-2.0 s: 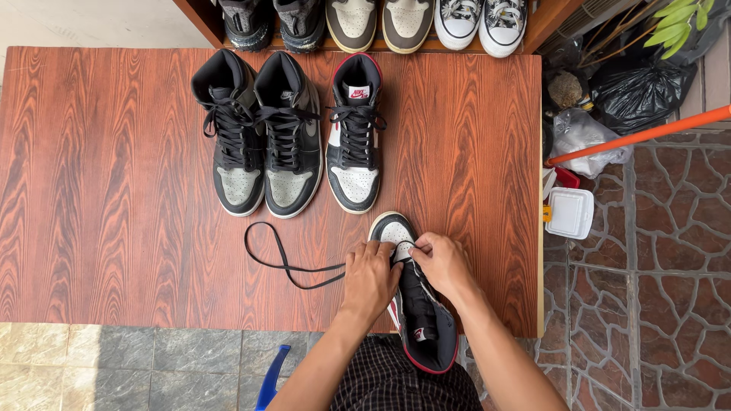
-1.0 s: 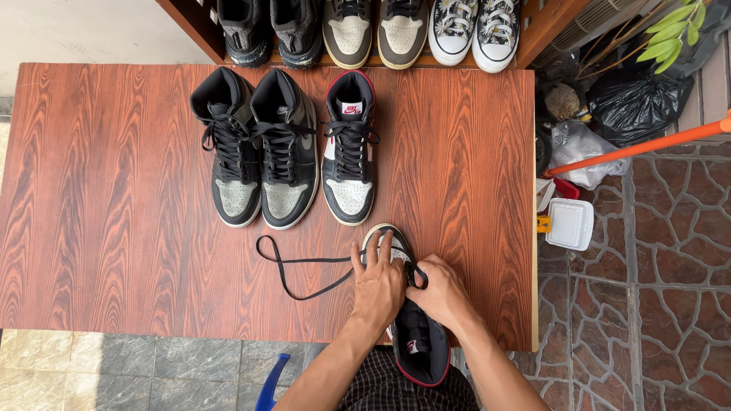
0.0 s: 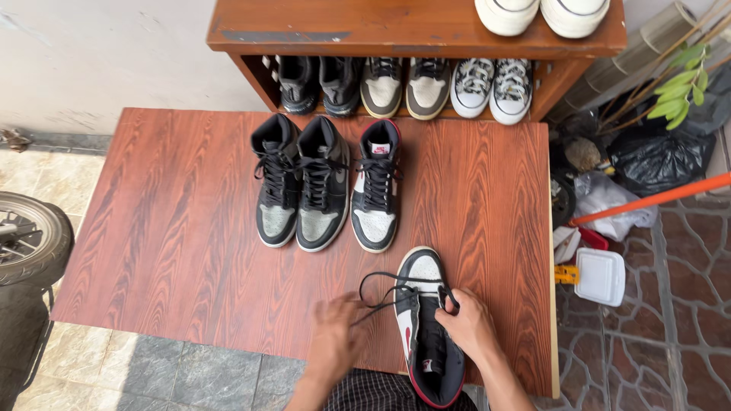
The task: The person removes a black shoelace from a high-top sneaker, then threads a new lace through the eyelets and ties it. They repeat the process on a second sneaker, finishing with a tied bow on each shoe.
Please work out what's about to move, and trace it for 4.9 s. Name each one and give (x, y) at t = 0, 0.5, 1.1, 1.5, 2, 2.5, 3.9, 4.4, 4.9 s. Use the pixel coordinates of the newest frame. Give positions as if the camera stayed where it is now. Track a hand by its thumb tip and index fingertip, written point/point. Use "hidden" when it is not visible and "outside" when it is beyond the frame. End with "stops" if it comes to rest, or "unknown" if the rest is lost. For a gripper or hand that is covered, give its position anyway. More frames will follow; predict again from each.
black, white and red high-top sneaker: (428, 326) (432, 326) (424, 318) (427, 318) (424, 325) (423, 325) (423, 319) (416, 317) (414, 316)
black shoelace: (383, 291) (376, 292) (356, 309) (380, 319) (409, 298) (420, 283) (418, 291) (409, 287) (402, 300)
left hand: (363, 331)/(359, 303) (428, 300)/(424, 296) (284, 331)/(285, 331) (330, 316)/(322, 297) (411, 297)/(408, 293) (413, 285)/(408, 277) (410, 311)/(403, 309) (405, 317)/(388, 280) (407, 318)/(393, 267)
right hand: (439, 311)/(456, 311) (441, 307)/(455, 307) (441, 298)/(455, 303) (436, 296)/(447, 299) (433, 297)/(435, 296) (429, 295)/(428, 288) (427, 298)/(438, 299) (424, 307)/(433, 310) (459, 338)/(470, 342)

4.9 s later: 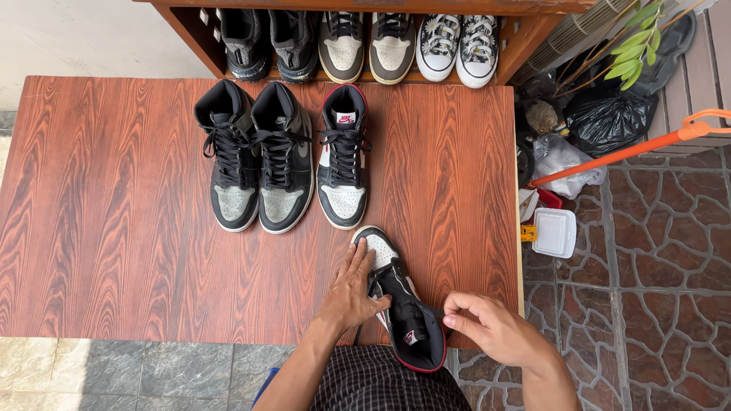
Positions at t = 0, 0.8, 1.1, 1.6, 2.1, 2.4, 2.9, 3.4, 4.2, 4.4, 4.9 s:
black, white and red high-top sneaker: (395, 299) (402, 298) (400, 296) (423, 276) (444, 256) (415, 278) (413, 285) (409, 283) (417, 274) (415, 281) (412, 285)
black shoelace: (383, 285) (422, 316) (398, 308) (409, 282) (385, 289) (379, 292) (390, 287) (390, 271) (393, 266) (404, 262) (424, 251)
left hand: (388, 302)/(369, 250) (394, 285)/(374, 298) (403, 282)/(384, 283) (415, 299)/(400, 299) (337, 316)/(327, 335) (375, 257)/(376, 249) (432, 256)/(426, 249) (395, 234)/(388, 243) (417, 232)/(419, 224) (428, 239)/(424, 233) (416, 269)/(423, 257)
right hand: (444, 319)/(455, 322) outside (440, 337)/(436, 320) (448, 301)/(447, 281) (455, 287)/(457, 254) (434, 306)/(430, 274) (422, 296)/(419, 278) (425, 301)/(422, 284) (436, 276)/(437, 266) (433, 260)/(434, 251) (447, 255)/(446, 254)

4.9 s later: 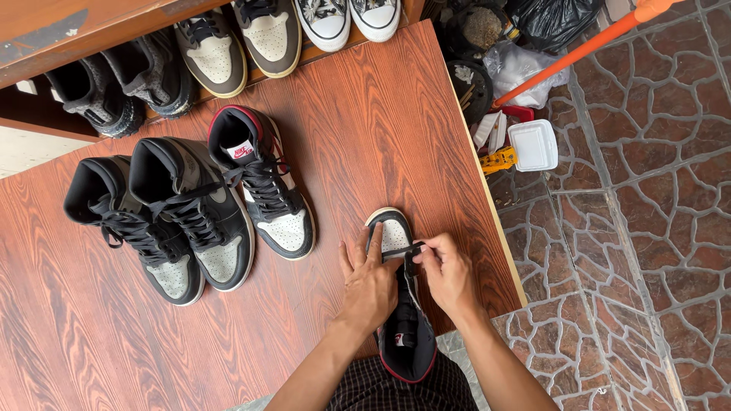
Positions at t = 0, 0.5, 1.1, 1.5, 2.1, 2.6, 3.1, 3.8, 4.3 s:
black shoelace: (400, 251) (402, 253) (406, 253) (402, 259) (394, 232) (390, 240) (391, 299) (395, 352) (394, 357)
left hand: (397, 278)/(400, 261) (399, 273)/(395, 252) (404, 268)/(396, 256) (378, 273)/(369, 273) (383, 283)/(372, 281) (386, 308)/(371, 291) (393, 303)/(376, 291) (387, 307)/(372, 297) (393, 310)/(378, 307)
right hand: (425, 248)/(424, 246) (415, 261)/(414, 249) (430, 254)/(428, 249) (436, 258)/(436, 248) (417, 279)/(431, 258) (400, 306)/(405, 306) (425, 336)/(432, 338) outside outside

